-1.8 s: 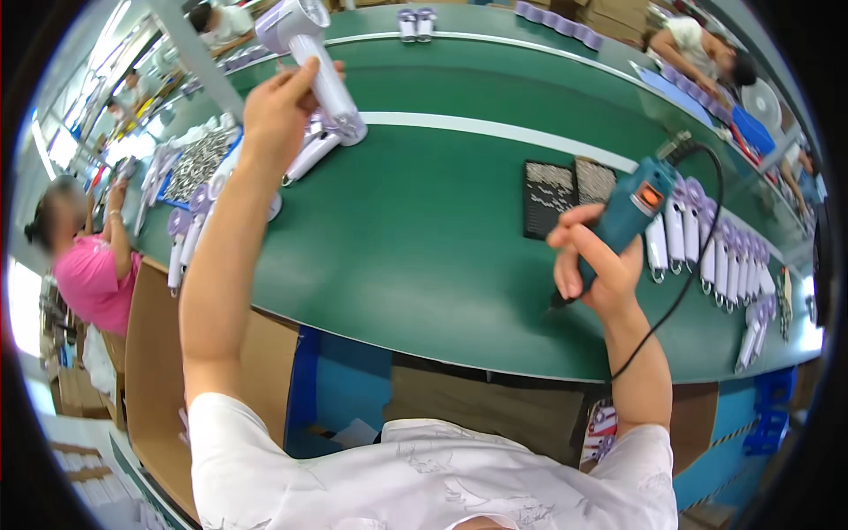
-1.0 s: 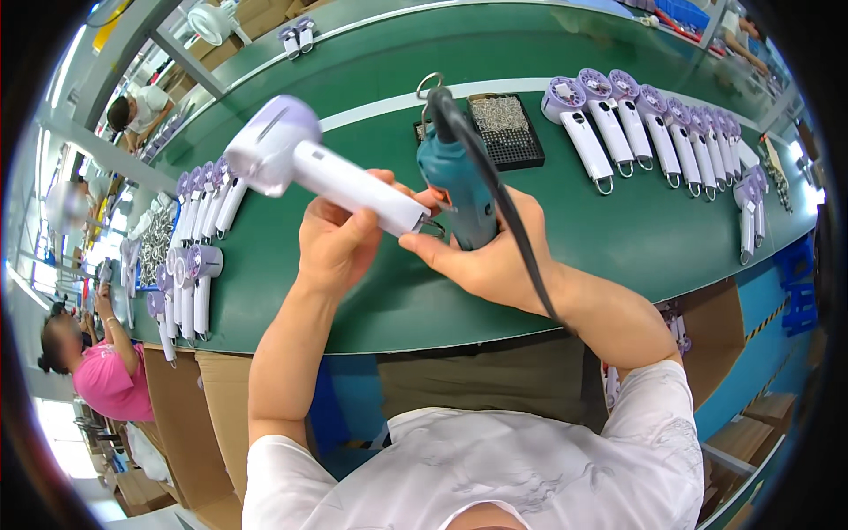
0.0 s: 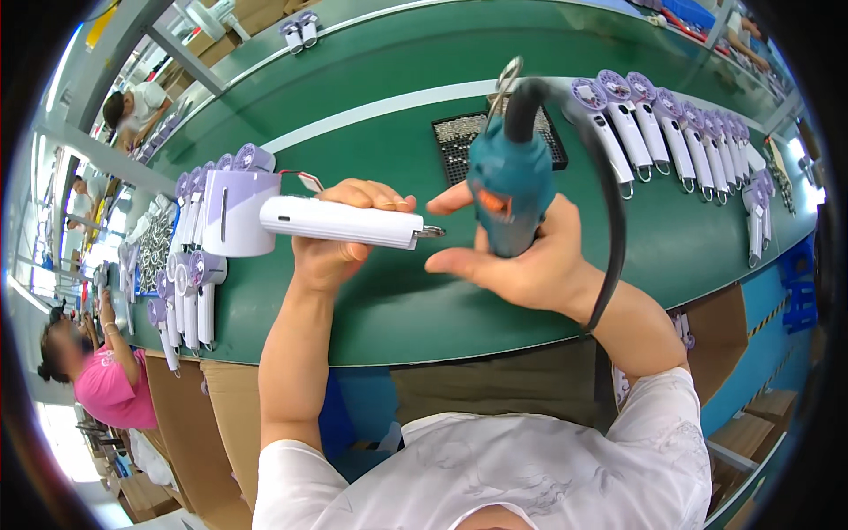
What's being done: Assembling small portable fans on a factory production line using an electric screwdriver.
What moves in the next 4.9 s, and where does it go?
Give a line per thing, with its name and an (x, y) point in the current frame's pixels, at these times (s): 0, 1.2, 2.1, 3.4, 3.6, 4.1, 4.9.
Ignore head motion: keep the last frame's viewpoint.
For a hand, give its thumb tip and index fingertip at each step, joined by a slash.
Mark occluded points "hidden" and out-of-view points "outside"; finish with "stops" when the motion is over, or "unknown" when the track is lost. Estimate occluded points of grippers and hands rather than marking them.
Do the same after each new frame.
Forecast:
teal electric screwdriver: (510, 185) (529, 144) (578, 78) (564, 74) (584, 101) (529, 169) (512, 179)
white and purple handheld fan: (307, 219) (375, 163) (405, 180) (407, 180) stops
left hand: (357, 261)/(368, 206) (397, 170)/(409, 185) (430, 199)/(431, 211) (431, 197)/(432, 211) (434, 196)/(436, 212) stops
right hand: (440, 273)/(450, 203) (501, 161)/(509, 133) (544, 42)/(535, 65) (509, 62)/(511, 75) (551, 61)/(530, 72) (518, 137)/(480, 136) (450, 170)/(449, 167)

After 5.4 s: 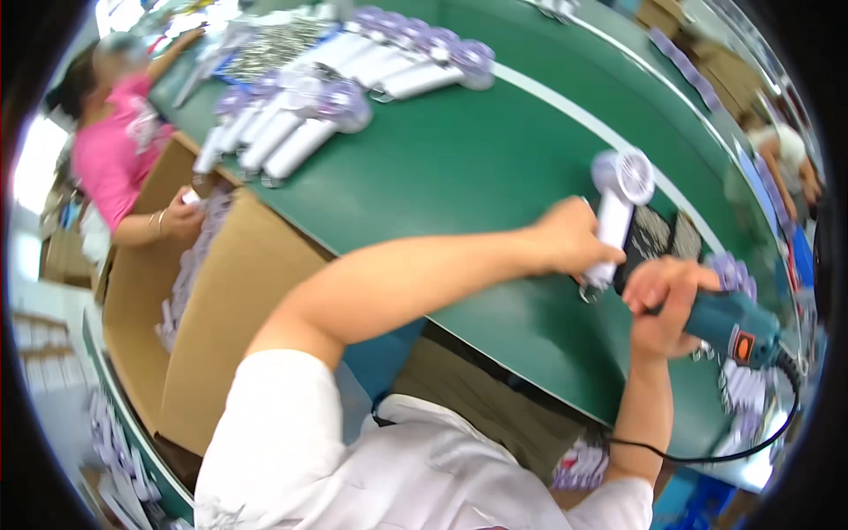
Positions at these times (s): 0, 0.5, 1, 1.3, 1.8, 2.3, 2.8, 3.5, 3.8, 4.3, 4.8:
teal electric screwdriver: (709, 318) (759, 324) (639, 256) (648, 270) (643, 263) (716, 271) (745, 253) (740, 254) (740, 257) (741, 247) (745, 282)
white and purple handheld fan: (615, 216) (599, 195) (547, 293) (568, 306) (573, 319) (574, 320) (582, 327) stops
left hand: (615, 256)/(595, 258) (587, 244)/(558, 235) (516, 326)/(528, 282) (539, 345)/(549, 302) (574, 291)/(616, 235) (572, 296)/(606, 259) (577, 304)/(611, 262) stops
right hand: (684, 282)/(682, 279) (759, 288)/(750, 275) (611, 275)/(606, 268) (625, 279)/(615, 279) (615, 276)/(610, 276) (756, 269)/(691, 238) (765, 242)/(732, 209) (741, 220)/(722, 219) (743, 222)/(725, 221) (727, 217)/(713, 214) (769, 237)/(742, 232)

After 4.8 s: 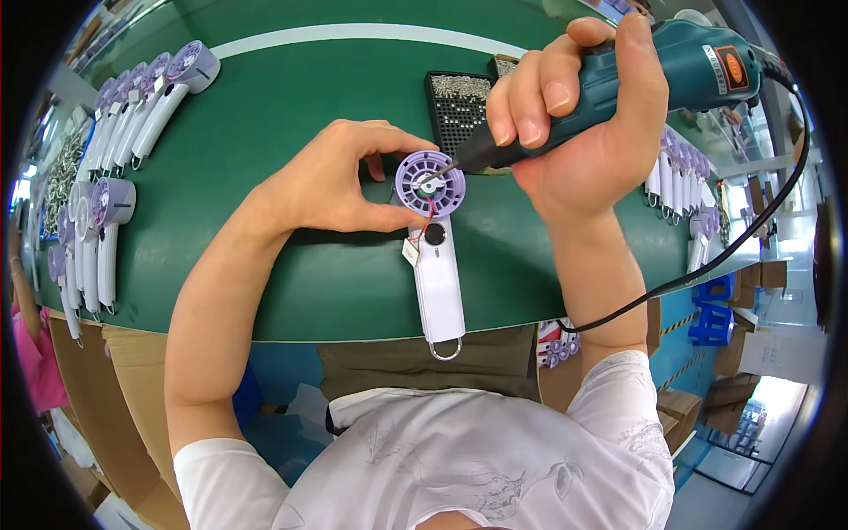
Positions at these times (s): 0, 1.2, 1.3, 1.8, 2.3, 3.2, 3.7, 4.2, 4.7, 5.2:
teal electric screwdriver: (623, 95) (500, 52) (482, 57) (680, 73) (662, 98) (648, 91) (651, 94) (648, 91) (652, 88) (672, 157)
white and purple handheld fan: (436, 246) (437, 248) (434, 246) (431, 246) (434, 256) (435, 257) (436, 256) (435, 256) (442, 257) (464, 260)
left hand: (412, 223)/(433, 154) (414, 221)/(408, 181) (409, 218)/(406, 183) (407, 224)/(426, 162) (411, 238)/(432, 167) (414, 237)/(433, 164) (415, 238)/(434, 164) (407, 238)/(431, 167) (419, 240)/(439, 169) (435, 238)/(453, 172)
right hand: (630, 19)/(577, 29) (376, 91)/(385, 110) (365, 104)/(381, 126) (626, 50)/(539, 30) (652, 66)/(631, 66) (633, 54)/(611, 61) (638, 57)/(617, 62) (633, 53)/(613, 64) (637, 51)/(617, 58) (721, 125)/(668, 95)

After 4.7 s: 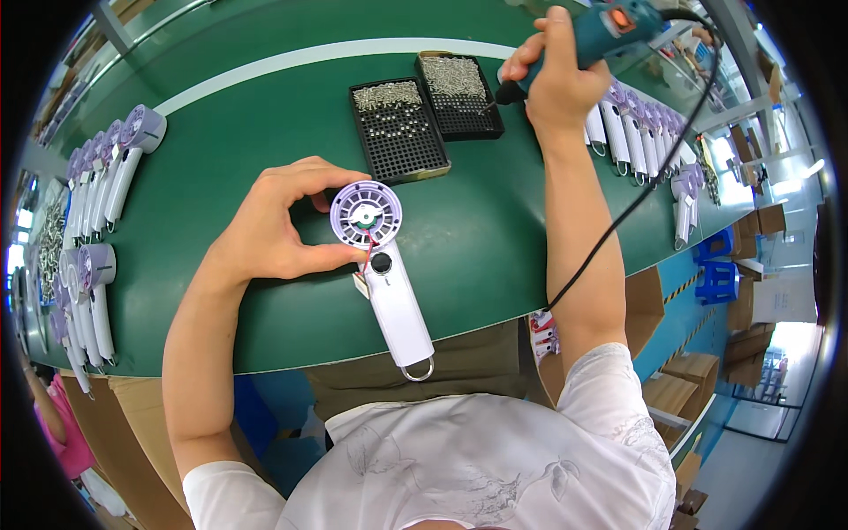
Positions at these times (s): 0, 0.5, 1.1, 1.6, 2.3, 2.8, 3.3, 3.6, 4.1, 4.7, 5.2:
teal electric screwdriver: (586, 46) (590, 115) (532, 102) (436, 53) (562, 46) (529, 43) (495, 26) (557, 48) (564, 111) (522, 115) (499, 115)
white and purple handheld fan: (384, 272) (410, 270) (413, 269) (411, 268) (410, 268) (408, 271) (407, 270) (409, 271) (408, 271) (412, 270) (416, 265)
left hand: (359, 258)/(368, 185) (376, 253)/(384, 184) (379, 253)/(387, 183) (387, 254)/(381, 183) (384, 253)/(389, 185) (379, 258)/(385, 184) (379, 255)/(384, 183) (381, 255)/(387, 183) (378, 255)/(388, 184) (387, 254)/(394, 182) (398, 249)/(401, 188)
right hand: (559, 10)/(540, 24) (649, 59)/(557, 39) (508, 45)/(456, 55) (326, 86)/(353, 132) (537, 5)/(502, 14) (488, 5)/(465, 24) (438, 5)/(428, 44) (530, 3)/(490, 15) (611, 49)/(494, 57) (427, 142)/(432, 150) (437, 138)/(438, 154)

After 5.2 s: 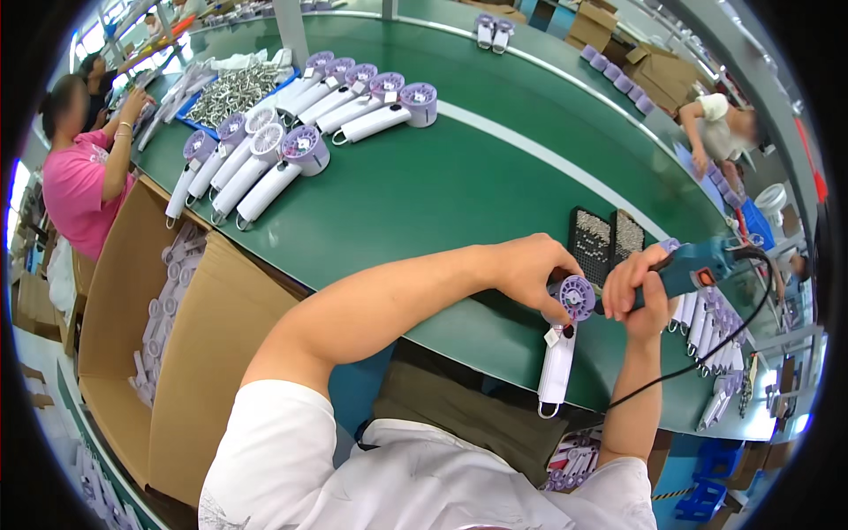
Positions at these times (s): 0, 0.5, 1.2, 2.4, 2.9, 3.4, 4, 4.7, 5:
teal electric screwdriver: (676, 276) (580, 320) (692, 399) (698, 313) (611, 262) (609, 270) (699, 230) (688, 237) (684, 235)
white and purple handheld fan: (563, 339) (562, 352) (705, 385) (705, 403) stops
white and purple handheld fan: (388, 117) (388, 117) (388, 117) (394, 111) (510, 163) (566, 206) (546, 214) (553, 226) (552, 225)
left hand: (561, 323)/(578, 288) (551, 300)/(566, 264) (553, 273)/(563, 259) (380, 130)/(370, 122) (504, 173)/(515, 182) (570, 234)/(566, 235) (555, 238)/(543, 250) (558, 254)/(546, 261) (558, 254)/(546, 261)
right hand: (650, 271)/(640, 279) (572, 349)/(604, 321) (678, 408)/(681, 414) (676, 307)/(664, 298) (580, 266)/(570, 257) (585, 270)/(570, 271) (741, 249)/(681, 186) (708, 247)/(685, 220) (686, 210)/(661, 203)

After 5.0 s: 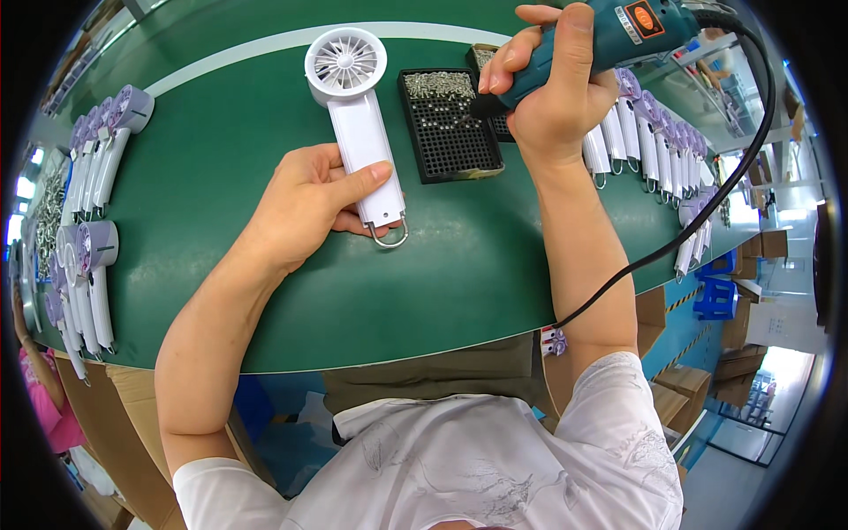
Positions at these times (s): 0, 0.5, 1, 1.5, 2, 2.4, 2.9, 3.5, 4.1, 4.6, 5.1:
teal electric screwdriver: (590, 50) (569, 32) (632, 130) (603, 192) (592, 203) (526, 198) (715, 149) (435, 135) (434, 134) (585, 93) (588, 19)
white and purple handheld fan: (358, 129) (356, 131) (337, 128) (338, 127) (339, 126) (347, 118) (321, 118) (370, 272) (400, 278) (401, 270) (402, 268)
left hand: (388, 162)/(384, 173) (387, 161)/(383, 172) (381, 146)/(381, 166) unknown
right hand: (577, 9)/(523, 12) (528, 4)/(497, 25) (706, 124)/(599, 54) (690, 236)/(515, 108) (561, 264)/(438, 153) (382, 241)/(393, 175) (637, 96)/(601, 48) (403, 173)/(404, 158) (409, 178)/(408, 168) (658, 70)/(520, 31) outside

